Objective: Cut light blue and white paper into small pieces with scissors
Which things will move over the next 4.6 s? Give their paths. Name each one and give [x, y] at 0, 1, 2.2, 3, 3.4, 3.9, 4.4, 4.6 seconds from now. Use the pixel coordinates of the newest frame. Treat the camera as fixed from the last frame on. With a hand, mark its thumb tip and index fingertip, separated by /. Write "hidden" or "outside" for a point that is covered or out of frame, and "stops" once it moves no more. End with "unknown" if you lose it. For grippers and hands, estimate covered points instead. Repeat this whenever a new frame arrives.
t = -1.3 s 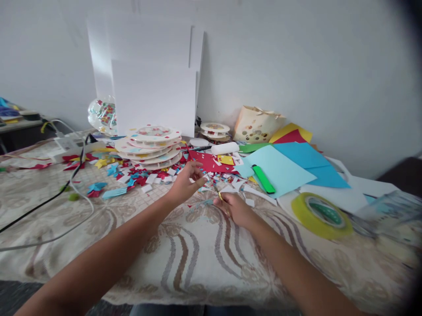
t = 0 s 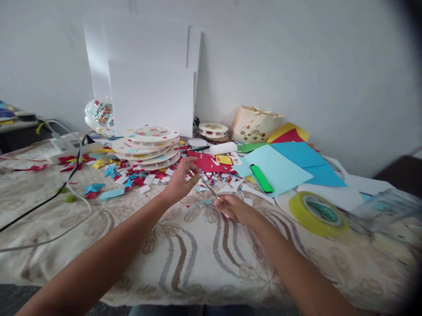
tiny pale paper piece: [199, 175] [200, 182] [201, 184] [202, 183] [201, 182] [203, 183] stops
left hand: [200, 176]/[197, 164] [202, 188]/[203, 166] [201, 190]/[204, 164] [204, 189]/[204, 164] [205, 188]/[204, 166] [206, 187]/[206, 186] stops

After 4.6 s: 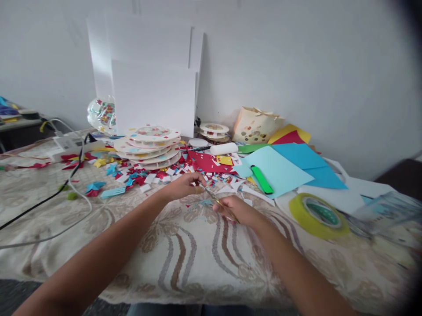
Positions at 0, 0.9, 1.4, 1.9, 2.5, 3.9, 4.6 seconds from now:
small white paper scrap: hidden hidden hidden [196, 173] [205, 178] [205, 179] [203, 174]
left hand: [206, 190]/[205, 187] [170, 157]/[164, 169] [180, 184]/[180, 184] [196, 175]/[197, 171] [208, 184]/[210, 170] [206, 183]/[206, 164] [204, 177]/[203, 175]
right hand: [213, 207]/[225, 215] [214, 203]/[225, 214] [214, 202]/[226, 213] [216, 197]/[224, 207] [213, 202]/[217, 209] [212, 204]/[219, 211] [218, 201]/[225, 212]

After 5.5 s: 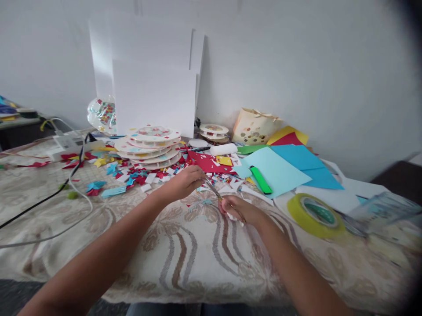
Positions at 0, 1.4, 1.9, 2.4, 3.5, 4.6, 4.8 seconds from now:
left hand: [205, 182]/[209, 183] [203, 184]/[204, 182] [203, 183]/[205, 182] [199, 175]/[201, 174] [204, 179]/[206, 178] [201, 182]/[202, 183] [200, 181]/[202, 183]
right hand: [221, 202]/[226, 214] [216, 209]/[221, 213] [214, 207]/[222, 214] [215, 205]/[226, 213] [219, 202]/[226, 213] [215, 206]/[224, 212] [217, 206]/[224, 214]

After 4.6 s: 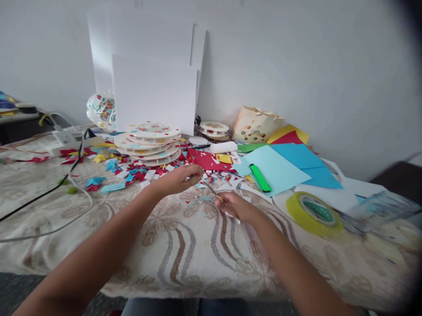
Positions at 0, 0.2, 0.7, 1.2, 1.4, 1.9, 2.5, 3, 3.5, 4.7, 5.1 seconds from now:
left hand: [200, 178]/[202, 180] [200, 178]/[201, 180] [201, 178]/[204, 179] [202, 177]/[203, 179] [204, 175]/[203, 180] [206, 173]/[204, 178] [208, 178]/[205, 181] [207, 177]/[205, 180] [206, 174]/[203, 176] [202, 171]/[199, 171] [203, 170]/[202, 169]
right hand: [214, 202]/[223, 209] [216, 202]/[223, 211] [218, 201]/[222, 213] [220, 197]/[221, 214] [221, 195]/[221, 214] unknown

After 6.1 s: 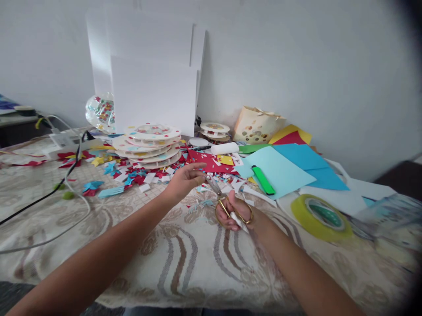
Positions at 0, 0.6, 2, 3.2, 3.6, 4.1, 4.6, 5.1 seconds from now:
gold-handled scissors: [221, 197] [220, 196] [219, 196] [225, 192] [224, 193] [221, 194] [226, 191] [229, 192]
left hand: [208, 179]/[207, 167] [208, 179]/[203, 163] [205, 178]/[201, 161] [208, 179]/[199, 154] [208, 178]/[189, 153] [207, 178]/[196, 157] [204, 178]/[195, 157] [184, 168]/[184, 168]
right hand: [229, 190]/[226, 218] [232, 191]/[227, 218] [231, 192]/[225, 220] [218, 196]/[230, 200] [218, 196]/[229, 198] [216, 196]/[225, 203] [221, 193]/[227, 204] [221, 193]/[229, 203]

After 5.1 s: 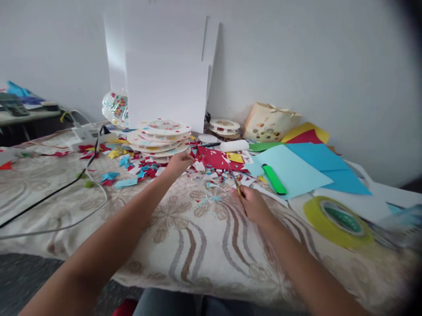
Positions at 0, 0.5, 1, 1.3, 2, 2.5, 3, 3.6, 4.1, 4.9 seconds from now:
gold-handled scissors: [239, 190] [232, 189] [233, 193] [233, 192] [229, 190] stops
white paper strip: hidden [207, 180] [205, 167] [212, 165] [217, 176] [215, 170] [218, 174] stops
left hand: [194, 164]/[194, 164] [203, 181]/[209, 176] [204, 170]/[207, 170] [212, 167]/[206, 165] [224, 180]/[220, 179] [217, 172]/[214, 178] [221, 176]/[219, 187] stops
right hand: [231, 191]/[238, 201] [227, 193]/[236, 204] [227, 194]/[234, 203] [226, 195]/[231, 201] [223, 195]/[228, 204] [226, 193]/[231, 204] [224, 196]/[229, 205] [222, 195]/[228, 204] [224, 196]/[228, 203] [224, 196]/[231, 206]

